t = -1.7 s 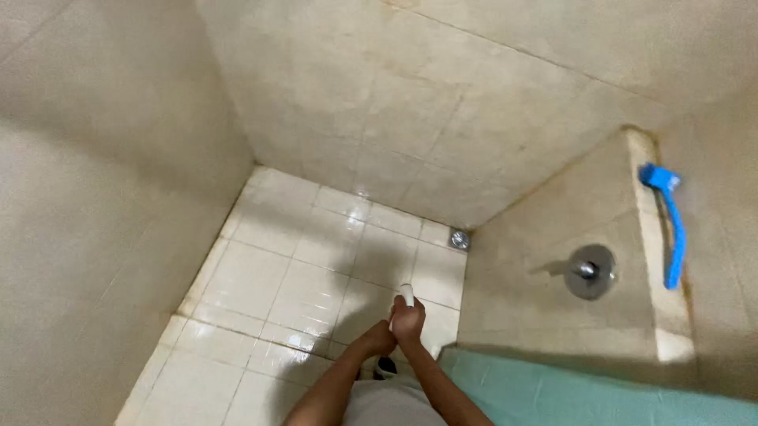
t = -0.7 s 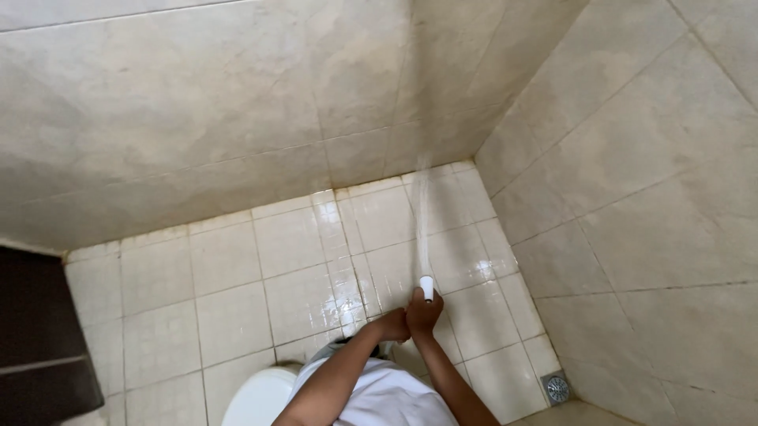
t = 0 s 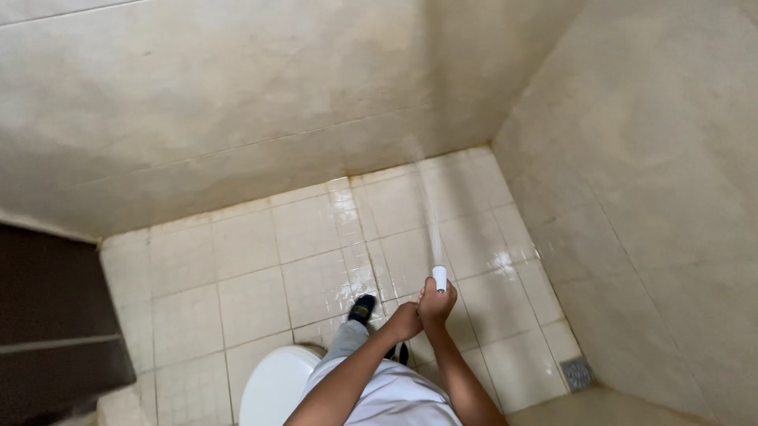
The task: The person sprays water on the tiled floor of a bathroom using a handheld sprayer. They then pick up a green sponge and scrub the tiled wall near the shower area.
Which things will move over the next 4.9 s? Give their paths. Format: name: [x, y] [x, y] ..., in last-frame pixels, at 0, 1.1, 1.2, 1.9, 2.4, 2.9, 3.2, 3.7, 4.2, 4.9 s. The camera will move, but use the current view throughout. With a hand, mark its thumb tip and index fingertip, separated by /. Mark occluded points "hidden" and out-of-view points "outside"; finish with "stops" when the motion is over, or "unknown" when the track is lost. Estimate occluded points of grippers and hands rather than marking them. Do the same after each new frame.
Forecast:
white handheld bidet sprayer with hose: [439, 279] [437, 276] [438, 278] [448, 323] [455, 338] [462, 347] [451, 323] [420, 261] [411, 247] [438, 285]
left hand: [427, 320]/[424, 321] [411, 315]/[404, 318] [410, 316]/[406, 319] [397, 349]/[398, 348] [407, 357]/[401, 357] [412, 360]/[404, 362] [410, 346]/[403, 347] [399, 312]/[402, 305] [384, 297]/[397, 290] [402, 329]/[407, 328]
right hand: [430, 279]/[428, 288] [430, 263]/[421, 274] [431, 266]/[421, 277] [447, 310]/[435, 318] [455, 324]/[437, 329] [462, 333]/[446, 340] [448, 311]/[437, 316] [412, 253]/[409, 266] [405, 239]/[404, 251] [433, 275]/[429, 284]

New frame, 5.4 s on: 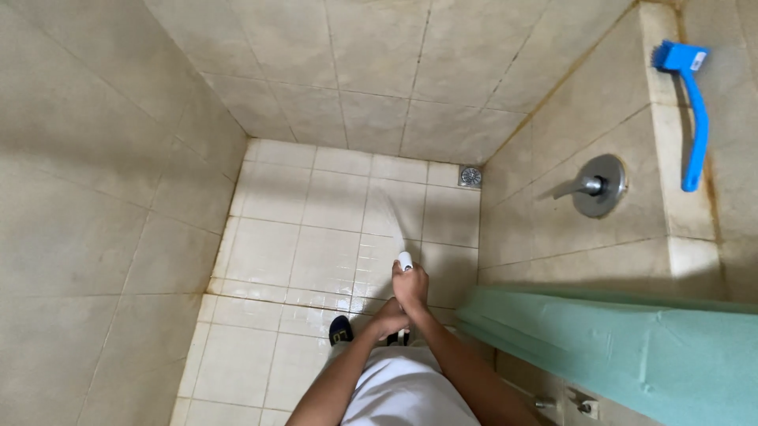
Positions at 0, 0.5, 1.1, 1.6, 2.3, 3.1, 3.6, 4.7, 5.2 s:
white handheld bidet sprayer with hose: [405, 262] [428, 270] [437, 274] [443, 277] [422, 260] [333, 263] [304, 274] [308, 295] [341, 317]
left hand: [415, 319]/[418, 313] [430, 327]/[432, 323] [423, 330]/[421, 330] [426, 330]/[422, 330] [421, 305]/[417, 307] [368, 310]/[366, 304] [348, 312]/[346, 313] [325, 356]/[327, 349] [347, 377]/[347, 370]
right hand: [396, 260]/[402, 270] [419, 266]/[422, 279] [429, 269]/[430, 282] [435, 270]/[434, 281] [405, 259]/[408, 263] [324, 265]/[331, 270] [290, 278]/[300, 282] [291, 298]/[302, 307] [326, 319]/[328, 330]

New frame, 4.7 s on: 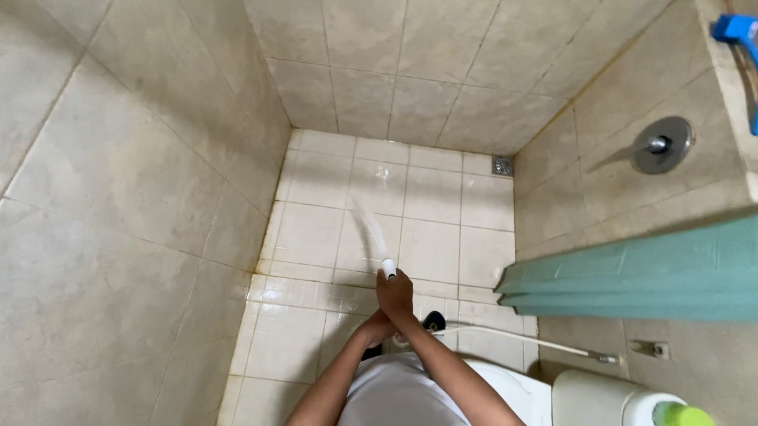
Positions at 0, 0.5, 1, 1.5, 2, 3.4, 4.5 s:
white handheld bidet sprayer with hose: [390, 270] [422, 289] [461, 311] [464, 313] [489, 349] [492, 375] [453, 342]
left hand: [405, 329]/[406, 322] [426, 349]/[425, 342] [449, 371]/[450, 361] [444, 369]/[443, 361] [453, 396]/[462, 383] [448, 424]/[451, 421] [435, 407]/[432, 407]
right hand: [379, 269]/[386, 279] [414, 287]/[414, 299] [454, 306]/[454, 316] [460, 307]/[460, 314] [489, 346]/[483, 353] [492, 371]/[487, 379] [445, 336]/[445, 348]

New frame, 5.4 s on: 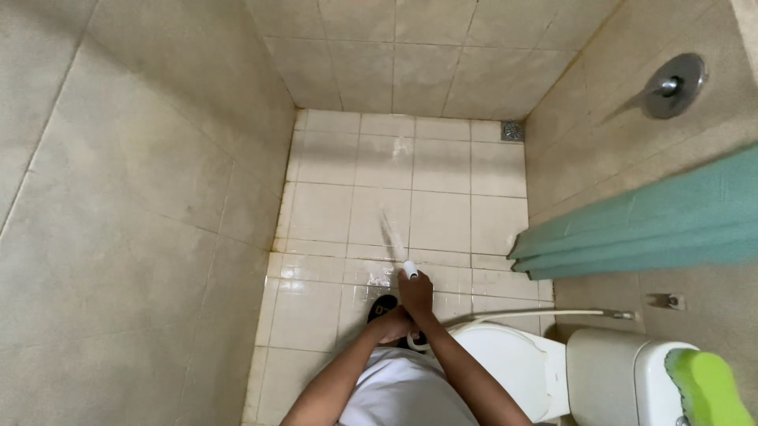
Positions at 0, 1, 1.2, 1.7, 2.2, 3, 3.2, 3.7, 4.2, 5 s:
white handheld bidet sprayer with hose: [411, 271] [381, 266] [390, 267] [421, 287] [405, 290] [378, 286] [376, 284] [391, 291] [395, 285] [385, 290]
left hand: [416, 332]/[417, 329] [402, 316]/[402, 309] [407, 318]/[406, 315] [425, 343]/[422, 335] [418, 349]/[421, 347] [402, 338]/[401, 340] [401, 335]/[400, 336] [412, 334]/[414, 330] [414, 328]/[417, 325] [420, 335]/[419, 337]
right hand: [401, 269]/[408, 276] [369, 266]/[374, 267] [379, 268]/[384, 274] [413, 285]/[417, 293] [395, 290]/[404, 298] [368, 292]/[377, 294] [365, 288]/[370, 293] [375, 294]/[380, 298] [379, 290]/[384, 297] [375, 295]/[382, 304]

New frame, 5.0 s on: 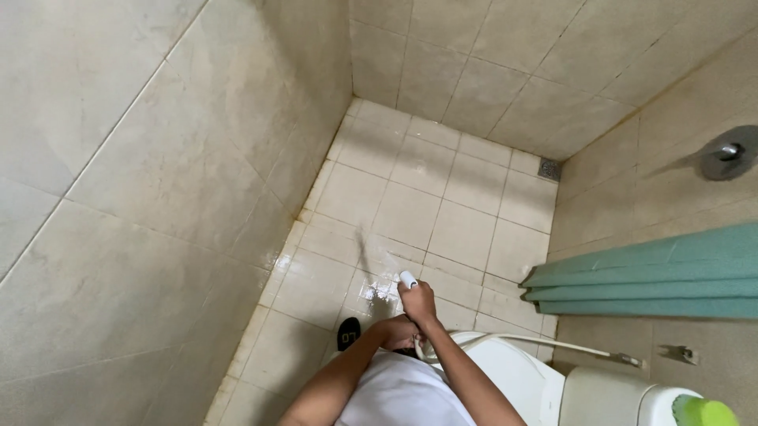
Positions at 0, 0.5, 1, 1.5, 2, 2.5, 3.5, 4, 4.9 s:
white handheld bidet sprayer with hose: [409, 280] [395, 279] [387, 278] [404, 281] [426, 295] [453, 315] [489, 366] [499, 392] [489, 364]
left hand: [430, 332]/[428, 333] [421, 326]/[417, 329] [402, 340]/[406, 338] [418, 339]/[420, 339] [425, 357]/[427, 357] [439, 366]/[437, 372] [447, 406]/[450, 409] outside [456, 408]/[462, 406]
right hand: [401, 281]/[404, 292] [387, 281]/[392, 289] [379, 280]/[384, 287] [395, 282]/[400, 289] [419, 292]/[422, 301] [448, 309]/[447, 320] [488, 359]/[484, 366] [501, 385]/[494, 390] [487, 358]/[483, 365]

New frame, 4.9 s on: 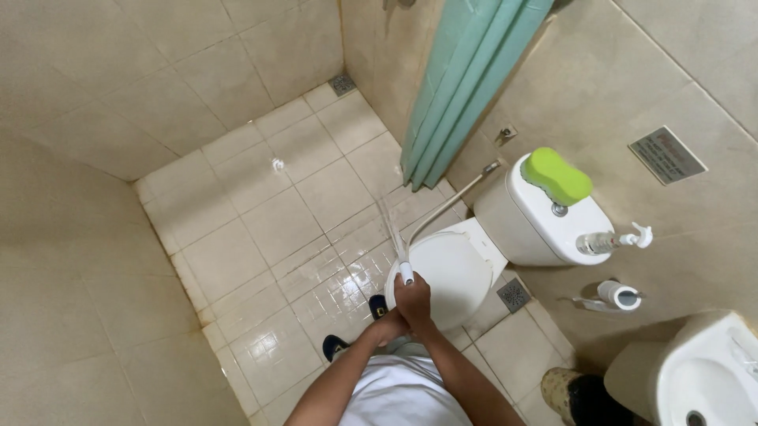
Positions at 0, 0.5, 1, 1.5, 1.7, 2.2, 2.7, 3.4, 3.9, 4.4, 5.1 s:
white handheld bidet sprayer with hose: [407, 273] [392, 266] [373, 257] [352, 257] [346, 259] [328, 259] [315, 262] [294, 306] [291, 369] [306, 399] [312, 391]
left hand: [420, 323]/[424, 316] [407, 314]/[408, 314] [396, 303]/[398, 300] [382, 296]/[384, 294] [378, 295]/[379, 293] [366, 290]/[366, 289] [357, 292]/[356, 290] [341, 310]/[342, 310] [338, 359]/[340, 357] [357, 386]/[353, 375] [367, 380]/[366, 378]
right hand: [398, 274]/[402, 280] [380, 265]/[385, 272] [362, 259]/[369, 263] [341, 260]/[349, 265] [334, 261]/[341, 265] [316, 263]/[324, 266] [301, 270]/[310, 271] [285, 320]/[296, 316] [287, 386]/[295, 378] [299, 424]/[308, 416] [308, 415]/[316, 405]

